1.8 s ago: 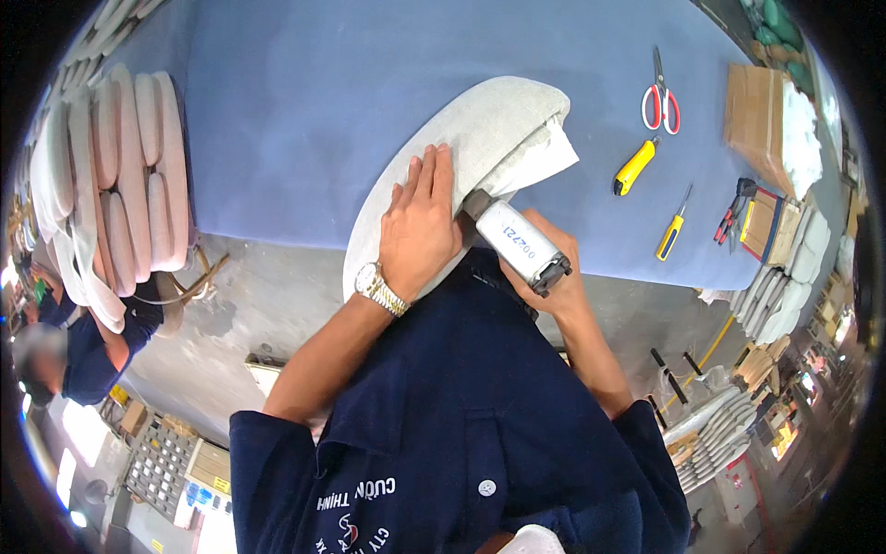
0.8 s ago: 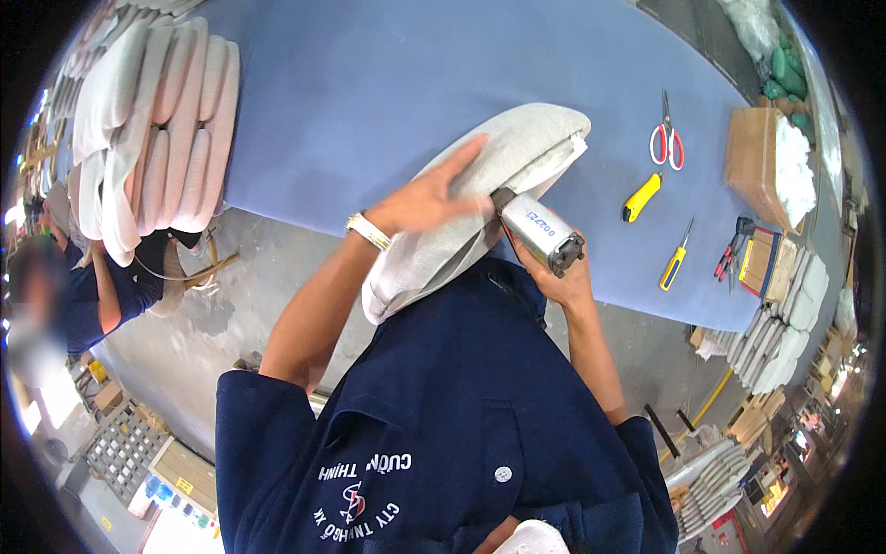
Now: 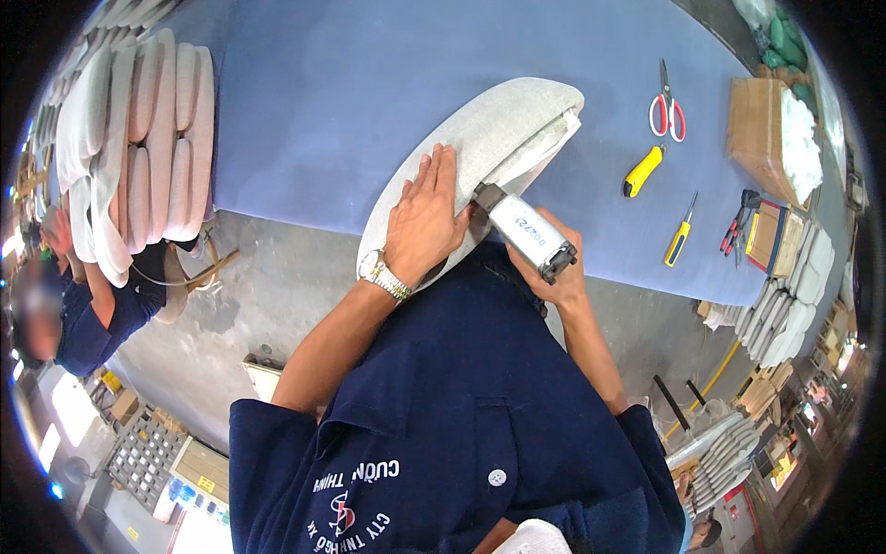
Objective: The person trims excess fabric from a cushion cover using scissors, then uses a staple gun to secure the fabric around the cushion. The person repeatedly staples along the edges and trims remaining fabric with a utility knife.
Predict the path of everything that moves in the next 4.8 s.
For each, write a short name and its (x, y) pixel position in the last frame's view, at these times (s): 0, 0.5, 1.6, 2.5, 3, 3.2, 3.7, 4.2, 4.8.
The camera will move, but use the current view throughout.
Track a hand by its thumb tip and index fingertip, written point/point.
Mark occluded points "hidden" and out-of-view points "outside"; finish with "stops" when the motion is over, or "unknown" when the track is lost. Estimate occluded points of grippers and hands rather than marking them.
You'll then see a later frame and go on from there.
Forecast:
silver pneumatic staple gun: (526, 233) (525, 233) (524, 249) (545, 172) (529, 205) (520, 217) (518, 241) (518, 247) (511, 250)
left hand: (460, 210)/(444, 147) (458, 211)/(446, 149) (460, 219)/(452, 154) (466, 146)/(464, 123) (477, 210)/(452, 151) (461, 207)/(434, 153) (459, 223)/(432, 162) (458, 221)/(435, 158) (454, 218)/(426, 155)
right hand: (509, 249)/(516, 226) (509, 240)/(516, 228) (507, 263)/(516, 246) (527, 196)/(531, 180) (510, 226)/(512, 190) (507, 240)/(507, 187) (509, 254)/(500, 204) (501, 262)/(499, 207) (500, 260)/(492, 210)

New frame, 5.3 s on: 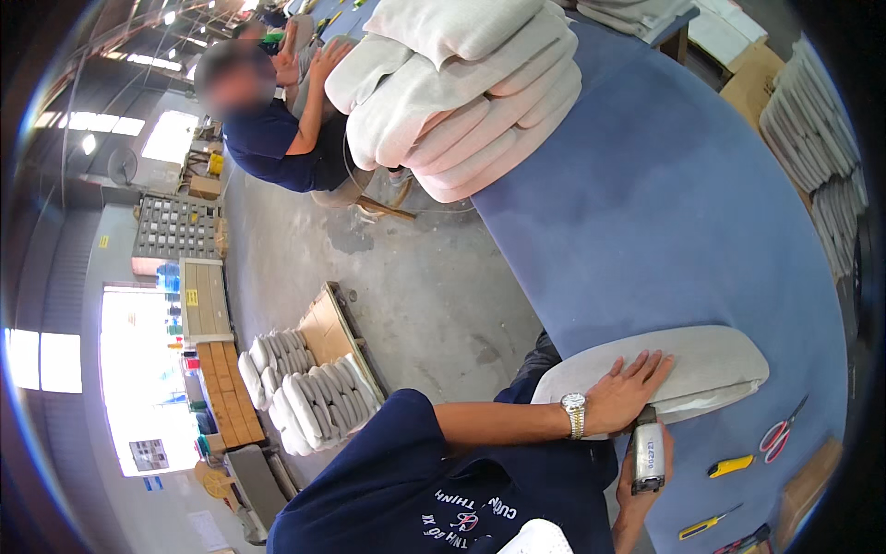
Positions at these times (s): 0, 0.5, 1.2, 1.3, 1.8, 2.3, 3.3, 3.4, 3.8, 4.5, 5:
light grey fabric-covered cushion: (658, 377) (658, 376) (663, 355) stops
silver pneumatic staple gun: (648, 454) (654, 443) (658, 416) (656, 416) (663, 418) (672, 409) (638, 441) (639, 441) (637, 442) (629, 443) (624, 447)
left hand: (635, 402)/(666, 354) (635, 418)/(673, 353) (627, 394)/(637, 336) (626, 392)/(636, 335) (632, 389)/(653, 337) (639, 385)/(654, 328) (611, 395)/(634, 340) stops
right hand: (634, 449)/(658, 421) (636, 442)/(656, 422) (643, 424)/(661, 394) (642, 424)/(661, 392) (643, 423)/(665, 396) (649, 418)/(664, 402) (624, 440)/(653, 408) (624, 441)/(653, 408) (624, 441)/(651, 404) (614, 439)/(644, 404) (609, 446)/(642, 408)

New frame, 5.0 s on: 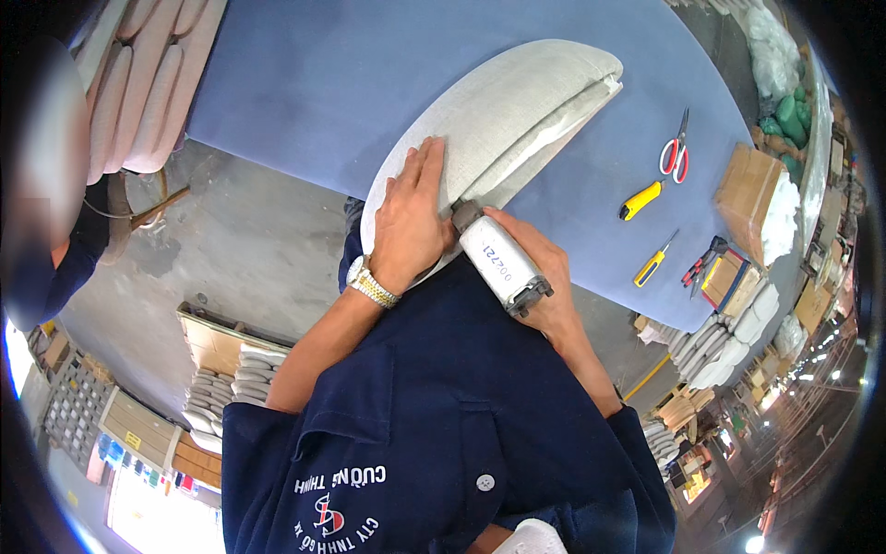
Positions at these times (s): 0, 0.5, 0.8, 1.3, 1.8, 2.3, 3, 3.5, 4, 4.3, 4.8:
light grey fabric-covered cushion: (482, 136) (462, 145) (470, 138) stops
silver pneumatic staple gun: (501, 259) (507, 227) (510, 227) (500, 244) (499, 256) (489, 256) (479, 250) (474, 272) (474, 276) (474, 277) (462, 262)
left hand: (444, 210)/(435, 137) (429, 233)/(416, 126) (441, 218)/(419, 147) (435, 224)/(414, 154) (437, 225)/(418, 157) (432, 224)/(414, 156) (430, 237)/(407, 156) (425, 241)/(403, 170) (424, 241)/(402, 169) (421, 241)/(404, 173) (414, 245)/(392, 175)
right hand: (484, 267)/(490, 207) (488, 244)/(484, 190) (487, 244)/(488, 192) (484, 261)/(481, 205) (482, 271)/(485, 218) (472, 269)/(473, 215) (465, 259)/(463, 214) (461, 284)/(461, 232) (458, 286)/(458, 234) (460, 281)/(455, 235) (449, 274)/(444, 226)

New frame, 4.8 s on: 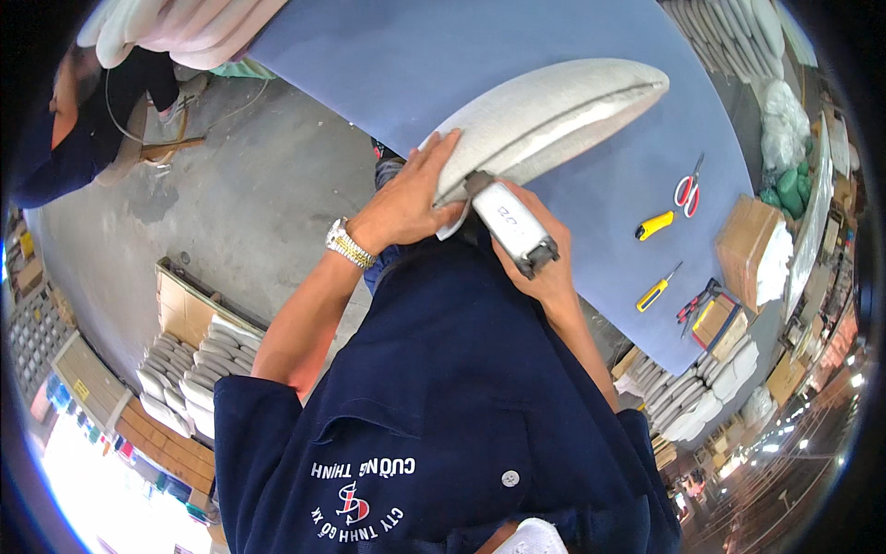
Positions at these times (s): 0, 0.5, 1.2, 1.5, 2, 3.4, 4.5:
light grey fabric-covered cushion: (543, 119) (544, 121) (542, 121) (537, 121) (538, 121) (522, 116) (523, 141)
silver pneumatic staple gun: (512, 223) (505, 235) (497, 239) (489, 236) (496, 244) (557, 251) (612, 192)
left hand: (461, 204)/(460, 130) (447, 206)/(454, 131) (443, 208)/(449, 132) (440, 211)/(446, 134) (439, 210)/(444, 139) (462, 192)/(445, 132) (584, 117)/(592, 83)
right hand: (495, 235)/(503, 184) (488, 249)/(498, 190) (482, 251)/(491, 194) (472, 248)/(482, 191) (478, 255)/(486, 196) (539, 246)/(556, 235) (566, 105)/(569, 105)

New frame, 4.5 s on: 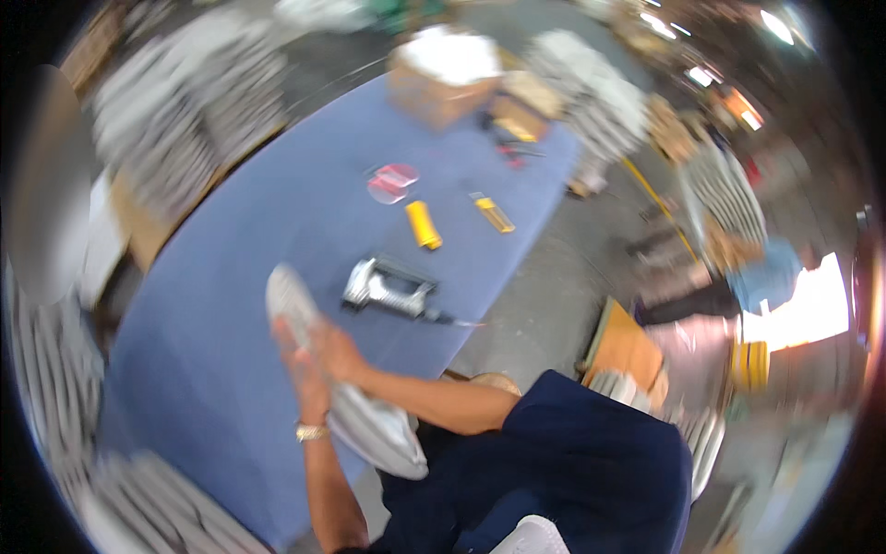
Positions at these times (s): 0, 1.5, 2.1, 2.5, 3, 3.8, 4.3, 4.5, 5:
light grey fabric-covered cushion: (339, 381) (282, 372) (293, 365) (303, 342) (287, 299) (299, 333) (273, 329) stops
yellow utility knife: (422, 224) (422, 224) (422, 224) (412, 231) (405, 230) (390, 222) (278, 240) (253, 247) (235, 254)
left hand: (312, 347)/(280, 321) (330, 433)/(289, 419) (340, 402)/(320, 400) (375, 368)/(342, 386) (306, 288)/(275, 252) (297, 280)/(284, 258) (225, 293)/(215, 288) (223, 287)/(217, 293) (217, 286)/(221, 295)
right hand: (304, 330)/(303, 319) (291, 396)/(283, 380) (370, 313)/(367, 305) (398, 221)/(406, 202) (404, 205)/(398, 200) (389, 231)/(367, 234) (262, 243)/(260, 226) (240, 258)/(235, 234) (228, 272)/(217, 254)

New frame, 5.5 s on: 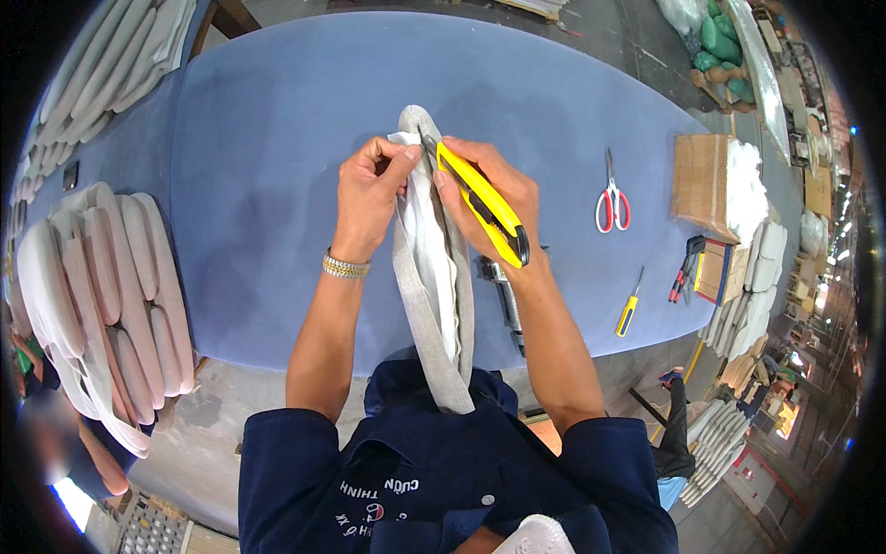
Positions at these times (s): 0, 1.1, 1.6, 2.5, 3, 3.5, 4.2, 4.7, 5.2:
light grey fabric-covered cushion: (436, 260) (431, 266) (430, 266) (436, 307) (439, 281) (448, 286) (458, 301) (442, 290) (452, 298)
yellow utility knife: (483, 202) (474, 227) (480, 241) (499, 372) (507, 389) (515, 382) (519, 382) (511, 392) (507, 429)
left hand: (416, 148)/(411, 162) (406, 149)/(401, 161) (396, 155)/(389, 167) (445, 144)/(433, 156) (444, 250)/(406, 252) (468, 267)/(459, 250) (466, 277)/(483, 218) (473, 278)/(470, 191) (473, 275)/(467, 196)
right hand: (444, 174)/(450, 146) (438, 193)/(446, 164) (441, 207)/(446, 181) (469, 337)/(474, 316) (469, 364)/(478, 343) (478, 359)/(488, 339) (480, 360)/(492, 338) (482, 359)/(492, 340) (478, 396)/(487, 384)

